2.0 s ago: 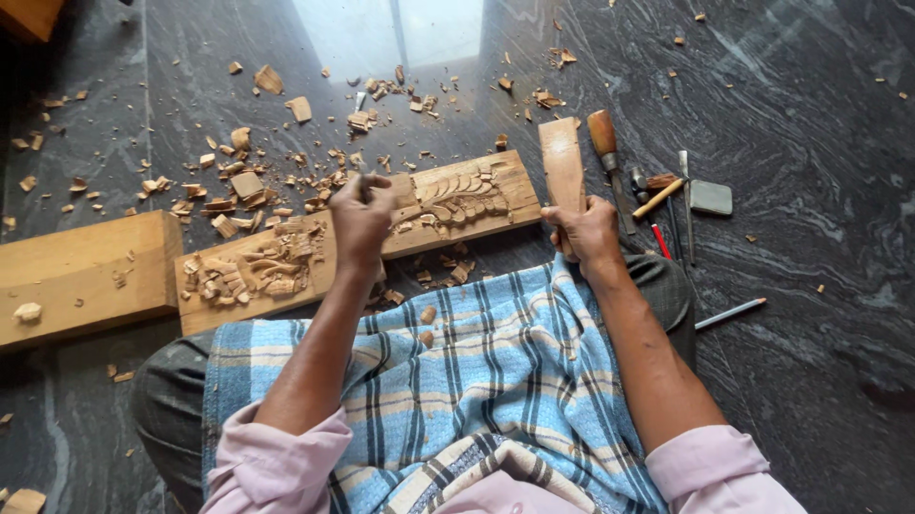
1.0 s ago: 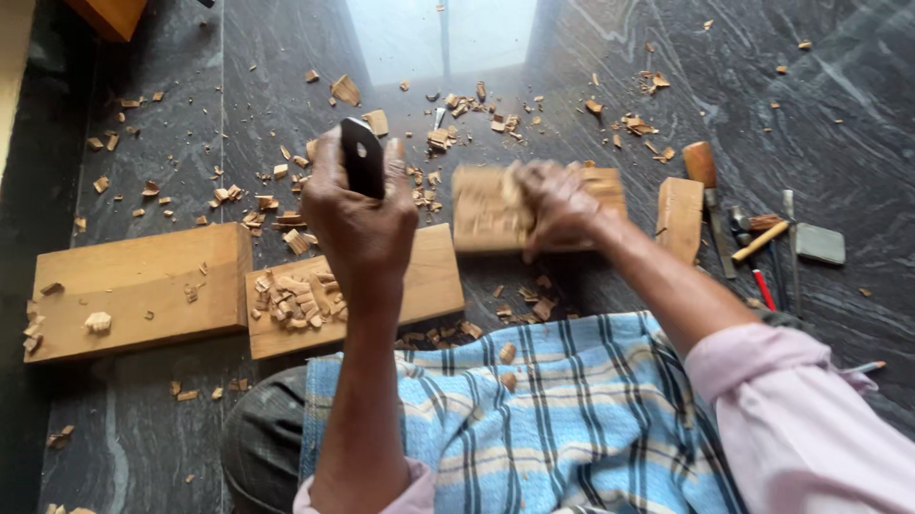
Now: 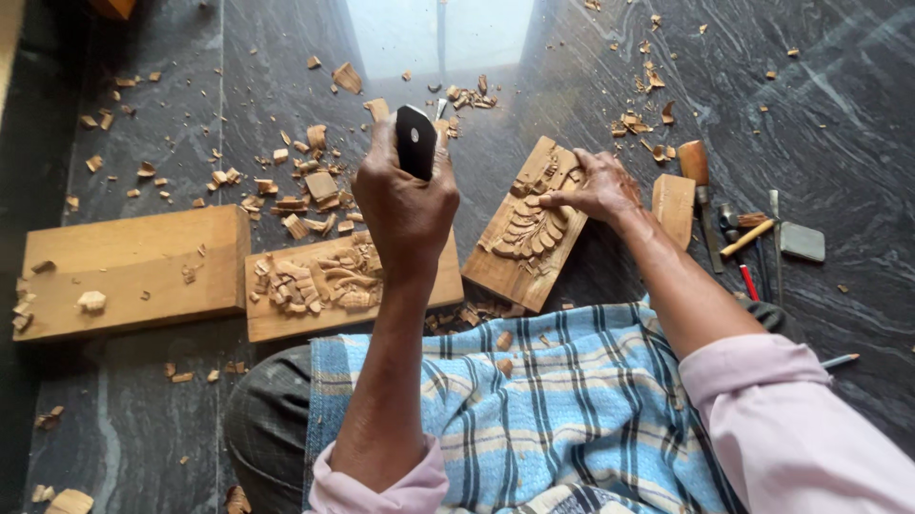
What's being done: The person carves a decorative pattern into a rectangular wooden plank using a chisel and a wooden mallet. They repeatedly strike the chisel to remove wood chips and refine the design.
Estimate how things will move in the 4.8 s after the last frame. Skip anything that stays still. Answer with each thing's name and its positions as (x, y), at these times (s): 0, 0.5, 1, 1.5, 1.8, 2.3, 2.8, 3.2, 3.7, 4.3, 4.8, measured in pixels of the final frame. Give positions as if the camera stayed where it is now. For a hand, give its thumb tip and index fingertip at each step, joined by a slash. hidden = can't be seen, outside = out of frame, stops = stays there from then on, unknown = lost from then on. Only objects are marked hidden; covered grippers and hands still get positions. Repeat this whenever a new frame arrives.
flat dark metal chisel blade: (416, 144) (450, 151) (559, 202) (566, 225) (561, 222) (563, 223) (563, 223) (559, 224) (555, 225) (551, 227) (561, 225)
wooden block mallet: (671, 221) (671, 221) (666, 245) (691, 234) (731, 207) (705, 195) (700, 197) (725, 186) (742, 190) (721, 189) (765, 191)
wooden plank with carved leaf pattern: (532, 224) (550, 267) (543, 277) stops
left hand: (438, 135)/(422, 130) (465, 153)/(447, 133) (563, 197)/(561, 183) (601, 228)/(597, 211) (594, 218)/(589, 207) (594, 213)/(586, 209) (597, 222)/(585, 212) (590, 213)/(580, 208) (583, 214)/(573, 210) (574, 218)/(563, 214) (598, 222)/(586, 216)
right hand: (543, 204)/(580, 148) (563, 255)/(634, 243) (640, 279)/(679, 256) (687, 257)/(681, 260) (701, 242)/(705, 240) (657, 248)/(704, 204) (664, 242)/(713, 196) (665, 232)/(722, 189) (667, 239)/(732, 195) (660, 244)/(711, 203) (696, 235)/(745, 209)

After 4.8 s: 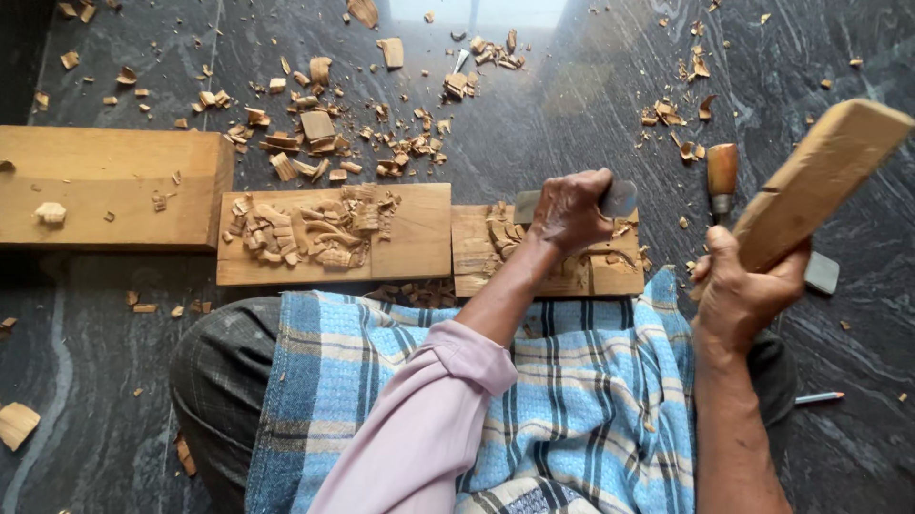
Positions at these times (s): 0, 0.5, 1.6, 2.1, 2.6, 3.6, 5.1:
flat dark metal chisel blade: (575, 203) (571, 200) (560, 198) (556, 195) (548, 191) (562, 198) (546, 198)
wooden block mallet: (801, 196) (830, 214) (715, 183) (788, 191) (638, 194) (769, 208) (677, 184)
left hand: (615, 205)/(603, 197) (603, 198)/(596, 192) (593, 196)/(584, 189) (583, 193)/(574, 185) (578, 192)/(573, 188) (599, 192)/(595, 189) (570, 195)/(561, 188)
right hand: (716, 232)/(774, 213) (754, 238)/(824, 224) (655, 235)/(720, 198) (677, 227)/(743, 204) (622, 250)/(674, 197) (711, 230)/(731, 229) (627, 245)/(672, 191)

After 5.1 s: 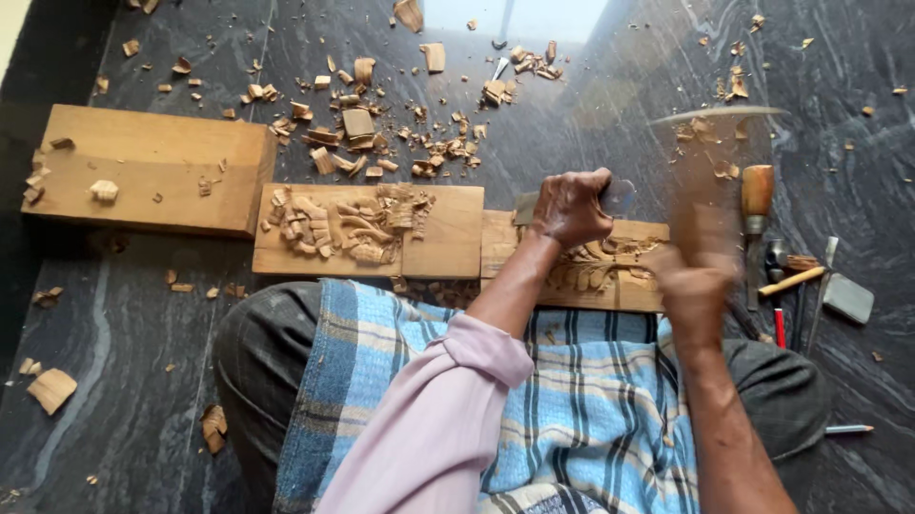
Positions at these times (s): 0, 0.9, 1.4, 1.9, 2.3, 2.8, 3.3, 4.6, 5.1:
flat dark metal chisel blade: (575, 203) (579, 199) (573, 201) (596, 134) (652, 221) (640, 244) (626, 208) (618, 209) (614, 212)
wooden block mallet: (711, 197) (749, 192) (717, 193) (757, 208) (795, 258) (766, 256) (798, 239) (703, 229) (743, 223)
left hand: (600, 201)/(592, 194) (607, 196)/(601, 191) (606, 195)/(596, 193) (608, 135)/(606, 129) (669, 227)/(689, 213) (670, 246)/(681, 229) (645, 214)/(654, 202) (643, 206)/(642, 203) (640, 215)/(640, 204)
right hand: (655, 254)/(705, 204) (669, 247)/(714, 225) (654, 244)/(706, 205) (696, 247)/(743, 226) (752, 270)/(760, 273) (747, 261)/(742, 263) (758, 259)/(761, 260) (692, 272)/(728, 240) (696, 267)/(741, 254)

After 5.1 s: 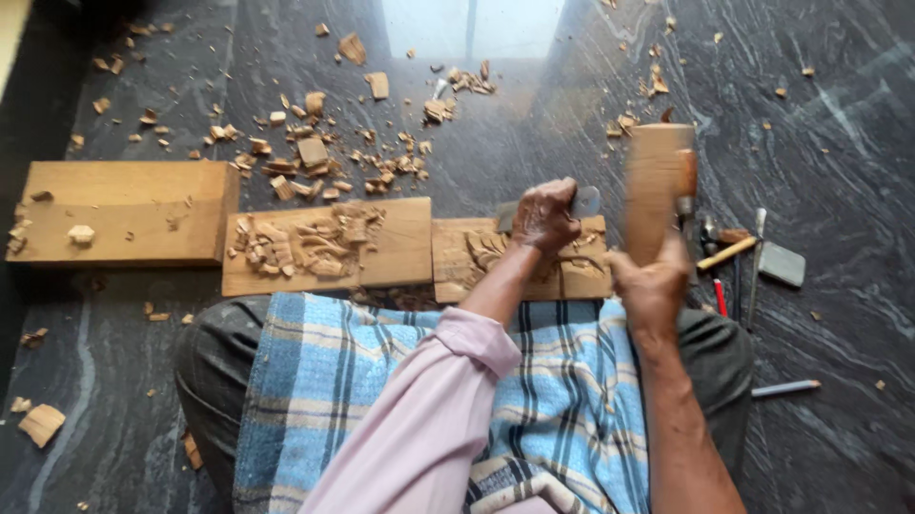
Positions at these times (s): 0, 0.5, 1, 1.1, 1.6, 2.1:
wooden block mallet: (653, 203) (746, 181) (754, 198) (755, 201) (790, 189) (792, 204)
right hand: (619, 249)/(657, 231) (662, 235)/(694, 233) (671, 228)/(705, 226) (677, 226)/(716, 221) (704, 222)/(758, 216) (659, 227)/(706, 213)

